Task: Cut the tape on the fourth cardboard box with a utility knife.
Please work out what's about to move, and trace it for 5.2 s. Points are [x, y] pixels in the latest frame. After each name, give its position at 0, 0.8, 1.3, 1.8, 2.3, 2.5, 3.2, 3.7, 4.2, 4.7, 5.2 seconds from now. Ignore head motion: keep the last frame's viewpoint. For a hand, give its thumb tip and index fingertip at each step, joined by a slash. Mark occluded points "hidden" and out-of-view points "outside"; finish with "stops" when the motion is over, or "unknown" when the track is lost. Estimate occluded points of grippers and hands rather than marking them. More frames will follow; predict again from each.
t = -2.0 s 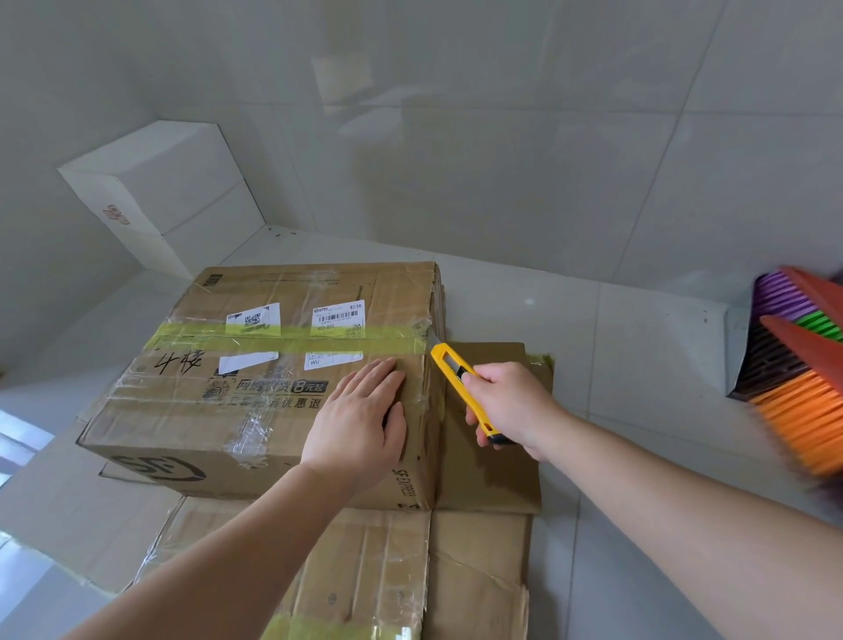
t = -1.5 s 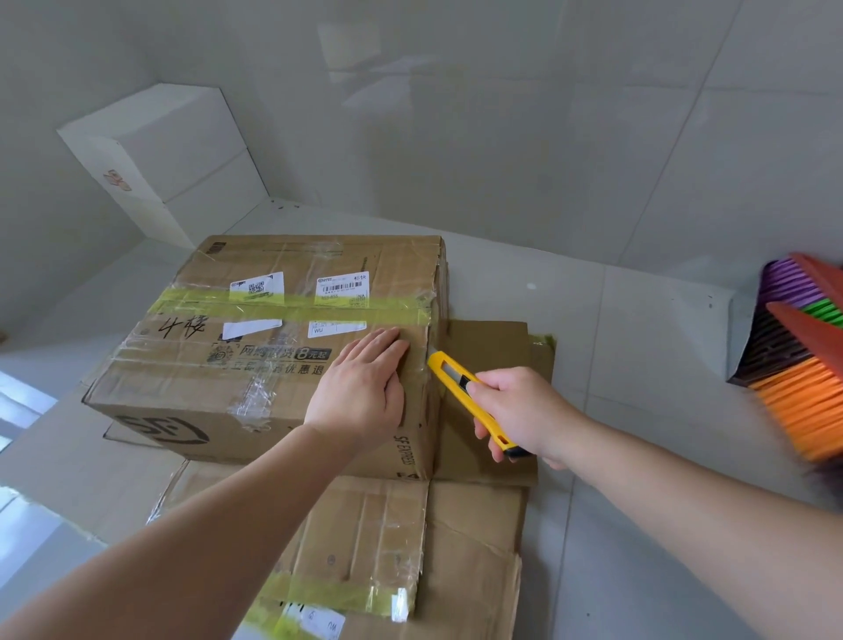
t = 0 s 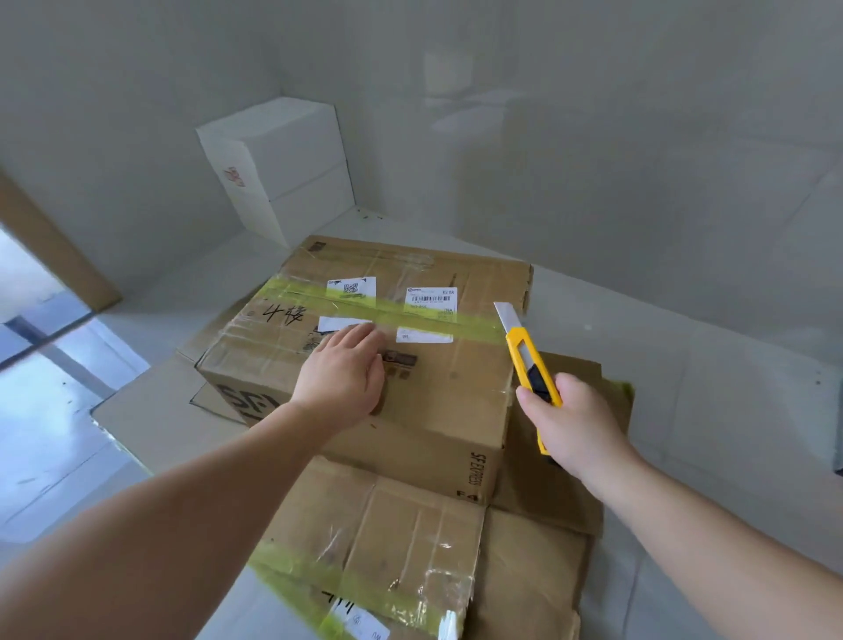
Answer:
yellow utility knife: [531, 371] [476, 302] [481, 361] [448, 373] [442, 310] [423, 350] [395, 340] [401, 428] [489, 339] [536, 407] [563, 391]
brown cardboard box with yellow tape: [375, 346] [373, 337] [374, 344] [384, 351] [360, 351] [358, 361] [320, 364] [320, 357] [363, 334] [385, 328] [402, 327]
left hand: [376, 353]/[382, 333] [272, 387]/[235, 366] [278, 313]/[267, 286] [291, 273]/[275, 265] [235, 326]/[196, 328] [235, 345]/[190, 350] [228, 409]/[186, 422] [240, 373]/[206, 370] [345, 411]/[289, 391] [351, 406]/[358, 411] [396, 428]/[407, 424]
right hand: [520, 388]/[547, 411] [472, 319]/[489, 338] [475, 384]/[499, 399] [432, 397]/[454, 420] [429, 312]/[440, 329] [410, 357]/[426, 378] [382, 348]/[398, 361] [384, 444]/[411, 469] [478, 345]/[489, 361] [527, 411]/[524, 423] [554, 384]/[543, 394]

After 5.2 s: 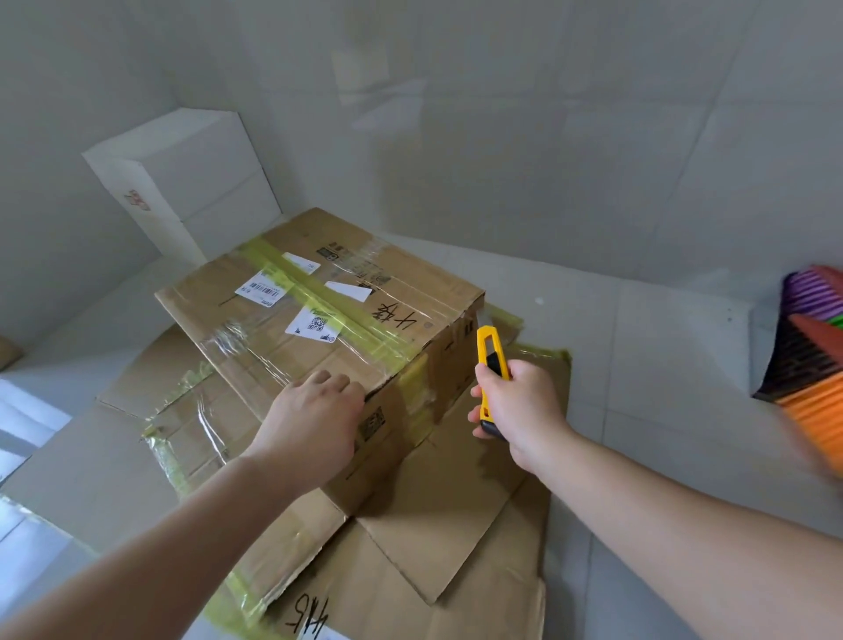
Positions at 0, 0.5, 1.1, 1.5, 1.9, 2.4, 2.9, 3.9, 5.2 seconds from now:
yellow utility knife: [493, 369] [493, 361] [477, 387] [467, 405] [475, 406] [461, 414] [454, 417] [465, 426] [457, 400]
left hand: [333, 438]/[341, 432] [364, 405]/[368, 414] [379, 402]/[382, 410] [381, 398]/[385, 404] [387, 450]/[376, 389] [391, 473]/[374, 372] [384, 486]/[374, 372] [378, 424]/[361, 411] [373, 411]/[365, 422]
right hand: [482, 364]/[474, 376] [484, 351]/[477, 361] [464, 379]/[461, 390] [454, 400]/[451, 413] [465, 400]/[459, 418] [451, 408]/[447, 427] [443, 409]/[443, 429] [472, 451]/[462, 426] [474, 433]/[456, 391]

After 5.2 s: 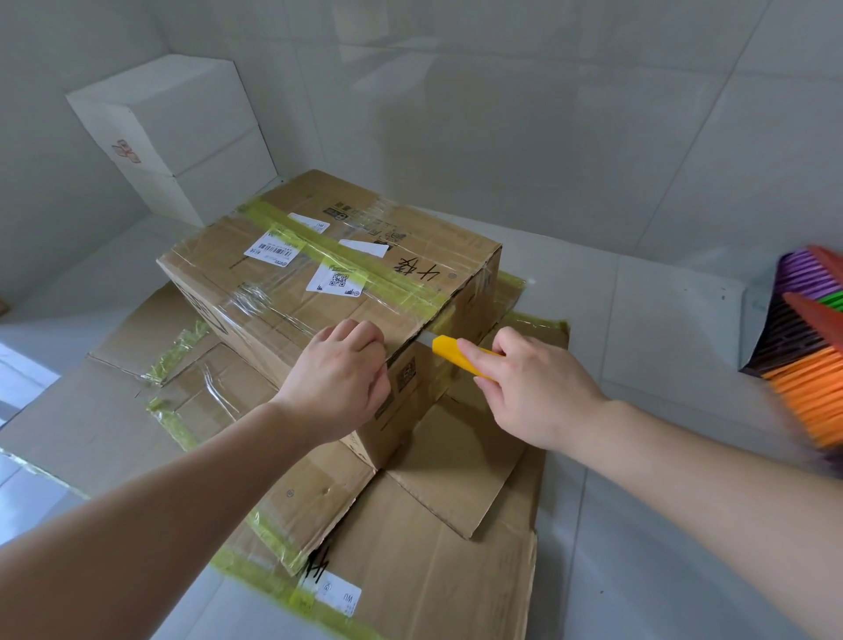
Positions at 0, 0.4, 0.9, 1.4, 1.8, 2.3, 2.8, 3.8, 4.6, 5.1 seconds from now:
yellow utility knife: [464, 358] [500, 339] [430, 390] [420, 411] [548, 332] [487, 300] [385, 253] [339, 225] [288, 236] [281, 235]
brown cardboard box with yellow tape: [335, 289] [335, 289] [335, 289] [335, 289] [335, 291] [354, 326] [363, 336] [374, 303] stops
left hand: [382, 364]/[372, 376] [381, 361]/[371, 374] [384, 363]/[371, 376] [341, 352]/[340, 354] [396, 374]/[371, 374] [441, 405]/[407, 415] [261, 291]/[260, 284] [248, 224]/[251, 225] [238, 231]/[243, 243] [242, 226]/[243, 239]
right hand: [480, 389]/[463, 349] [505, 349]/[489, 305] [449, 428]/[429, 383] [430, 440]/[407, 394] [556, 349]/[550, 349] [486, 314]/[488, 320] [391, 264]/[394, 265] [343, 229]/[334, 219] [297, 240]/[284, 213] [292, 240]/[277, 210]

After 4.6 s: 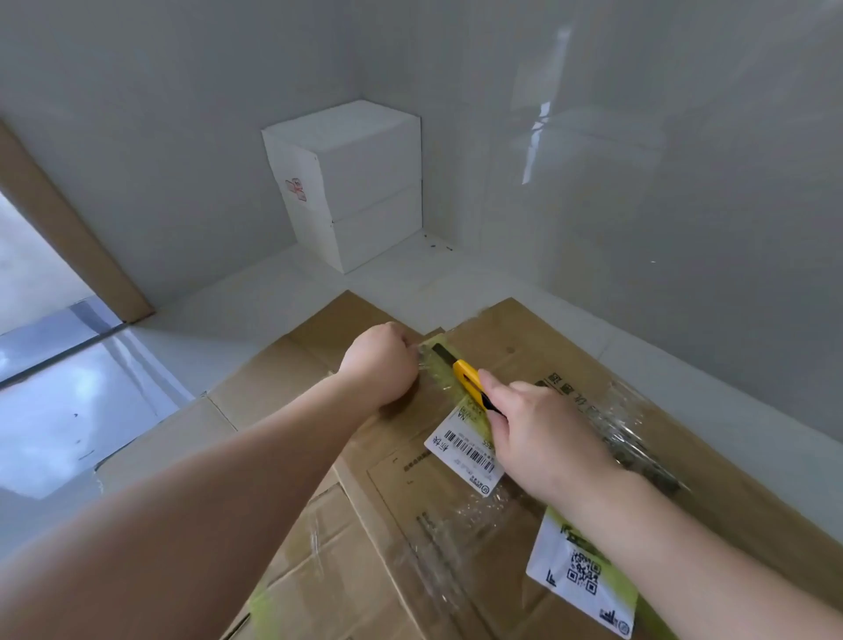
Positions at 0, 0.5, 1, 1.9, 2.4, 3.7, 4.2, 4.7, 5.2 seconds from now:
yellow utility knife: [476, 384] [466, 379] [458, 374] [483, 393] [488, 393] [516, 418] [543, 445] [539, 431] [581, 479]
left hand: [405, 342]/[406, 358] [412, 337]/[410, 357] [406, 341]/[406, 353] [412, 337]/[408, 352] [411, 334]/[409, 347] [415, 337]/[416, 347] [448, 339]/[432, 360] [436, 323]/[427, 338] [437, 325]/[425, 340]
right hand: [488, 397]/[476, 349] [480, 392]/[467, 342] [470, 381]/[457, 336] [498, 400]/[477, 357] [499, 397]/[479, 354] [540, 431]/[513, 394] [575, 461]/[527, 402] [572, 449]/[525, 381] [604, 490]/[567, 415]

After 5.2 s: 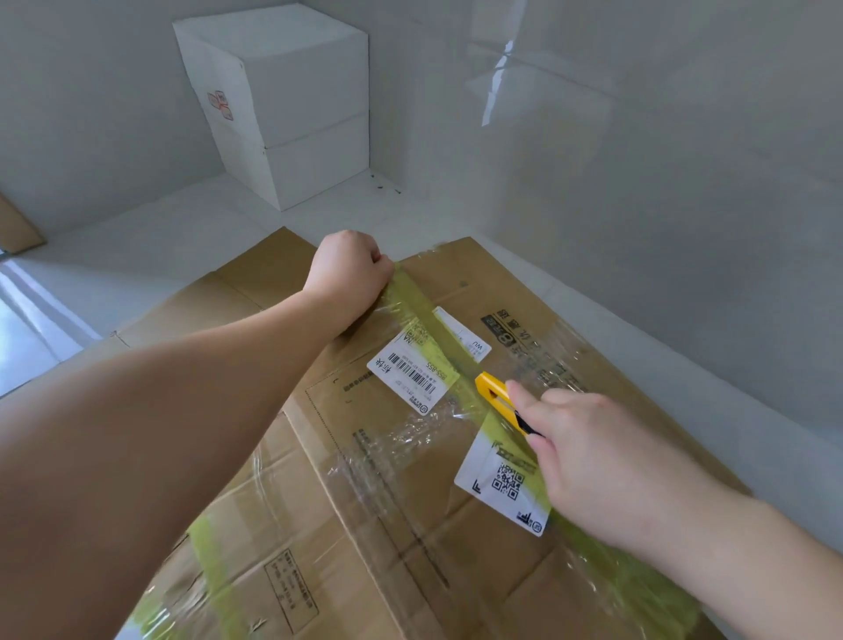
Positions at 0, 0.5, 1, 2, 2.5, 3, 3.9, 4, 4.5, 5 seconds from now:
yellow utility knife: [503, 402] [520, 428] [577, 435] [557, 437] [519, 436] [479, 424] [514, 468] [526, 478] [529, 488] [523, 489]
left hand: [374, 258]/[361, 273] [377, 258]/[365, 278] [419, 273]/[391, 296] [463, 318]/[427, 337] [432, 320]/[390, 341] [434, 325]/[395, 346] [438, 326]/[393, 345] [438, 328]/[393, 347] [440, 330]/[393, 352] [441, 341]/[397, 365]
right hand: [523, 411]/[495, 343] [543, 446]/[516, 365] [577, 452]/[560, 408] [561, 450]/[535, 399] [527, 447]/[499, 397] [500, 433]/[467, 384] [548, 489]/[505, 408] [564, 499]/[518, 417] [569, 516]/[522, 431] [560, 518]/[519, 435]

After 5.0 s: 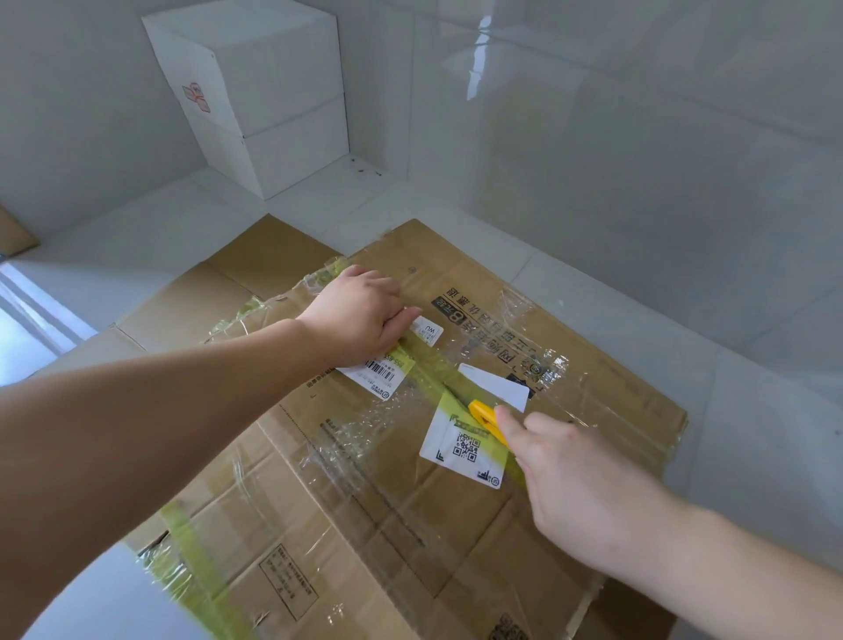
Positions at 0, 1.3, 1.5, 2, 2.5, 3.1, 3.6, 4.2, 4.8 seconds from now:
yellow utility knife: [491, 422] [543, 457] [540, 462] [554, 471] [602, 513] [649, 554] [662, 567] outside [742, 501]
left hand: [414, 301]/[376, 327] [423, 387]/[457, 404] [419, 398]/[460, 409] [442, 395]/[473, 402] [442, 397]/[472, 403] [469, 425]/[499, 428] [490, 461]/[507, 453] [497, 450]/[510, 451] [626, 324]/[644, 344]
right hand: [524, 444]/[486, 377] [583, 504]/[541, 437] [571, 487]/[532, 433] [592, 491]/[549, 429] [642, 535]/[586, 464] [684, 567]/[634, 508] [707, 589]/[656, 515] outside/[715, 570] [743, 508]/[772, 541]

